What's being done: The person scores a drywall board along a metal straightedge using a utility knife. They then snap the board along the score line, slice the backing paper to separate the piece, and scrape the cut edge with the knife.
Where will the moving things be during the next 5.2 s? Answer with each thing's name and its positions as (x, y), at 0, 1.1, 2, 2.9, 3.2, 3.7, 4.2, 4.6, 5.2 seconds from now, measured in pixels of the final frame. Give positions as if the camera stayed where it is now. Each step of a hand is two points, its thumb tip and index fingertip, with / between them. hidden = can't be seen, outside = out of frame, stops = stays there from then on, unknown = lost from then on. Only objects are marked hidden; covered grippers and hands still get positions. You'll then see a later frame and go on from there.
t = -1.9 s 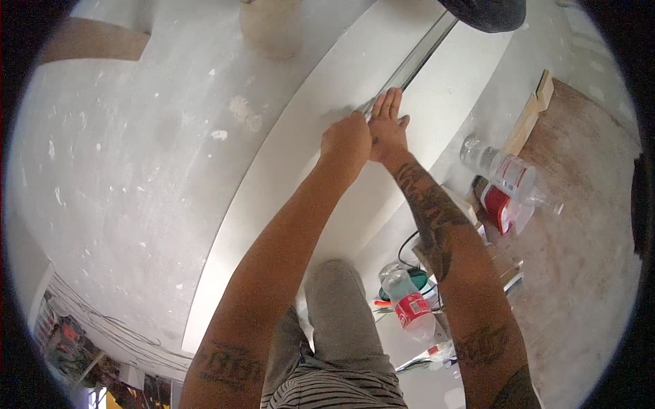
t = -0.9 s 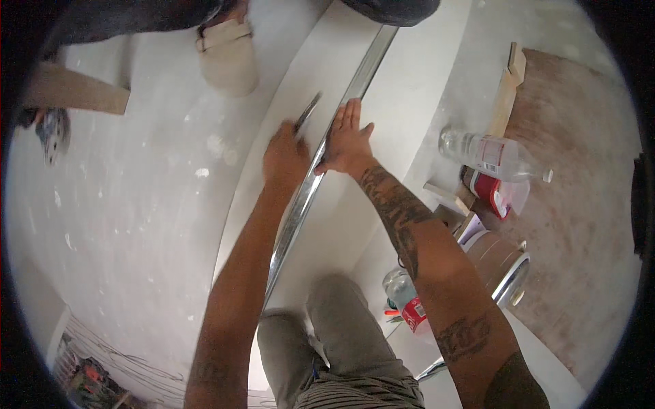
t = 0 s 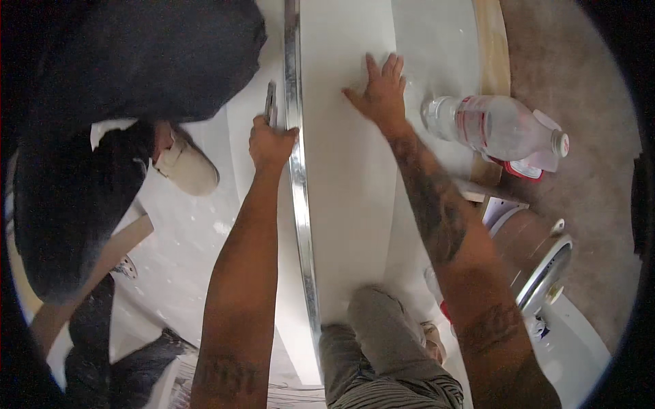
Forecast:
utility knife: (270, 106) (269, 123) (276, 131) outside outside (287, 0) (297, 102) (300, 239) outside
long metal straightedge: (297, 169) (289, 96) (294, 89) (299, 59) outside outside (304, 79) (299, 102) outside
left hand: (295, 129)/(266, 119) (295, 138)/(270, 134) (297, 143)/(272, 137) outside outside (295, 4)/(291, 14) (300, 106)/(292, 111) (303, 246)/(295, 246) outside
right hand: (340, 94)/(366, 56) (342, 110)/(359, 44) (299, 52)/(292, 3) (301, 56)/(298, 3) (303, 60)/(299, 8) (303, 50)/(291, 13) (305, 55)/outside (301, 55)/outside unknown

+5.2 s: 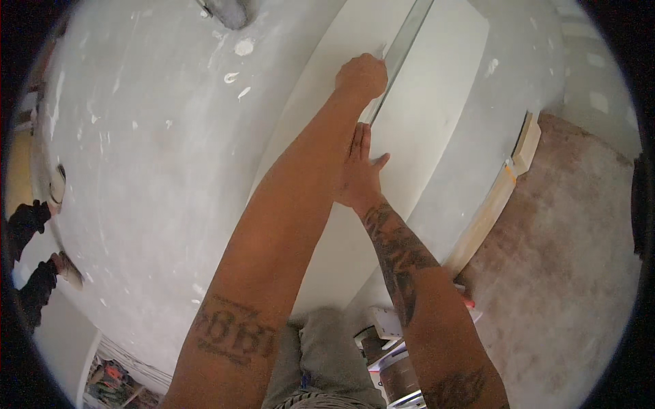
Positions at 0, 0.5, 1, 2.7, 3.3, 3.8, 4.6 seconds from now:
utility knife: (382, 53) hidden hidden (304, 199) (295, 201) (295, 212) (298, 214)
long metal straightedge: (357, 135) (399, 50) (375, 97) (325, 204) (329, 184) (352, 150) (350, 155)
left hand: (381, 63)/(367, 68) (380, 76)/(376, 74) (363, 127)/(349, 125) (313, 220)/(296, 203) (308, 225)/(289, 204) (311, 227)/(290, 209) (311, 229)/(292, 211)

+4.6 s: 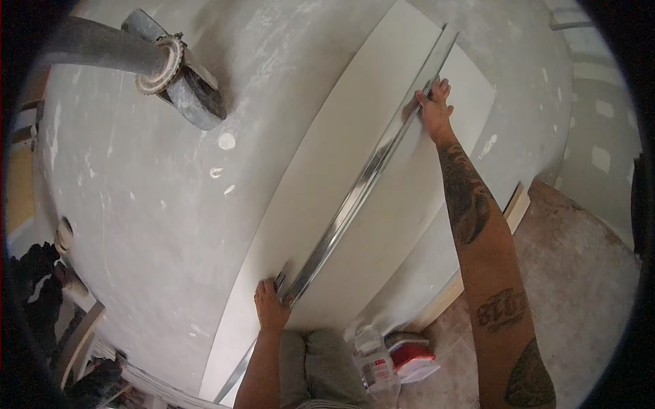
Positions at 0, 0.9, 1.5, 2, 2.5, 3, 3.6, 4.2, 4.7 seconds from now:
utility knife: (279, 281) (279, 277) (426, 31) (442, 30) (427, 58) (394, 126) (334, 220) (267, 308) (441, 32)
long metal straightedge: (325, 245) (328, 243) (349, 210) (454, 34) (441, 48) (403, 120) (350, 213) (313, 268) (386, 157)
left hand: (290, 294)/(274, 279) (290, 294)/(273, 280) (422, 47)/(413, 45) (439, 48)/(431, 49) (430, 74)/(421, 76) (390, 141)/(381, 138) (334, 237)/(325, 233) (270, 312)/(265, 306) (433, 41)/(426, 50)
right hand: (414, 88)/(436, 75) (396, 130)/(426, 73) (396, 131)/(425, 74) (394, 132)/(421, 76) (398, 126)/(407, 85) (399, 127)/(425, 73) (399, 126)/(426, 70) (400, 126)/(424, 70) (397, 131)/(424, 73)

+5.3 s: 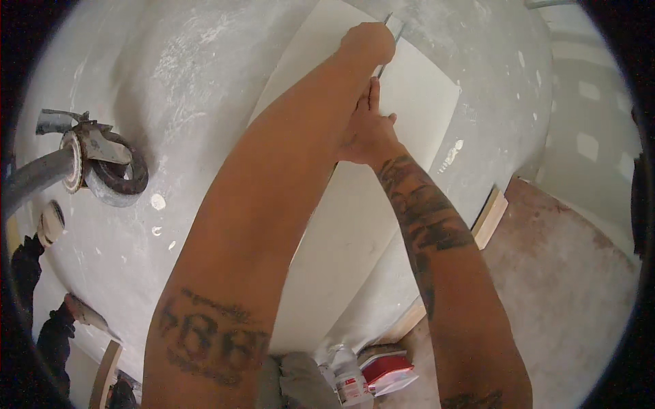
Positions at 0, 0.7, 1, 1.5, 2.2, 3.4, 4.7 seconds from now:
utility knife: (359, 68) (332, 132) (273, 257) (233, 362) (243, 212) (229, 174) (207, 255)
long metal straightedge: (393, 29) (364, 64) (270, 259) (224, 349) (248, 324) outside outside
left hand: (380, 51)/(375, 49) (333, 149)/(321, 142) (283, 265)/(273, 258) (237, 364)/(232, 360) (234, 223)/(230, 202) (224, 199)/(216, 179) (217, 274)/(222, 265)
right hand: (330, 159)/(361, 84) (334, 147)/(361, 81) (337, 148)/(362, 75) (344, 147)/(366, 74) (334, 160)/(357, 81) (282, 292)/(324, 289) outside

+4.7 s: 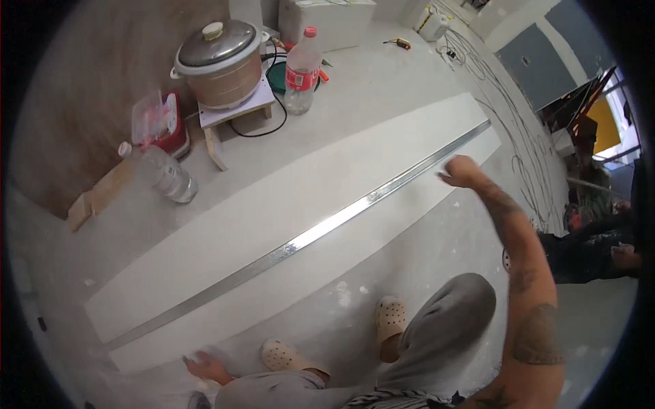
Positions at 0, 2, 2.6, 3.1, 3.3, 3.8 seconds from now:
utility knife: (189, 362) hidden (222, 385) stops
right hand: (439, 173)/(452, 174) outside outside (296, 122)/(300, 110) (331, 250)/(342, 241) (355, 277)/(355, 252)

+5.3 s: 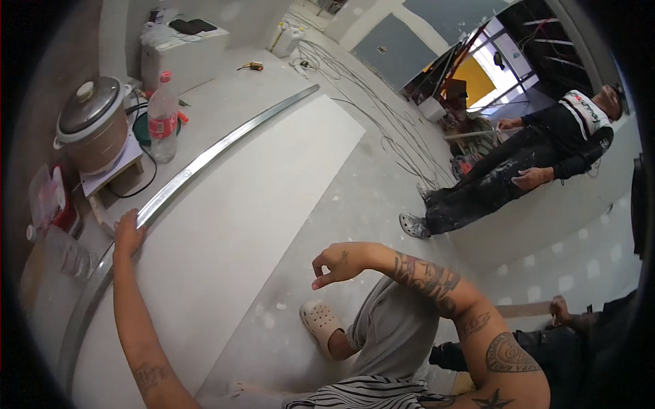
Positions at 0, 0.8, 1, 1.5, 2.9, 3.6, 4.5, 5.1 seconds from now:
long metal straightedge: (154, 207) (137, 219) stops
drywall board: (210, 245) (210, 245) (210, 245) (166, 326) (211, 388) (172, 347) (188, 344) (158, 395)
left hand: (142, 226)/(135, 208) (180, 281)/(171, 263) (214, 323)/(206, 303) (221, 351)/(215, 319) (178, 402)/(173, 367) (127, 310)/(121, 304) outside unknown
right hand: (315, 285)/(325, 274) (285, 255)/(282, 246) (274, 256)/(259, 249) (275, 283)/(229, 269) (317, 201)/(299, 198) (224, 214)/(206, 205) (218, 234)/(212, 225) (206, 259)/(199, 252)

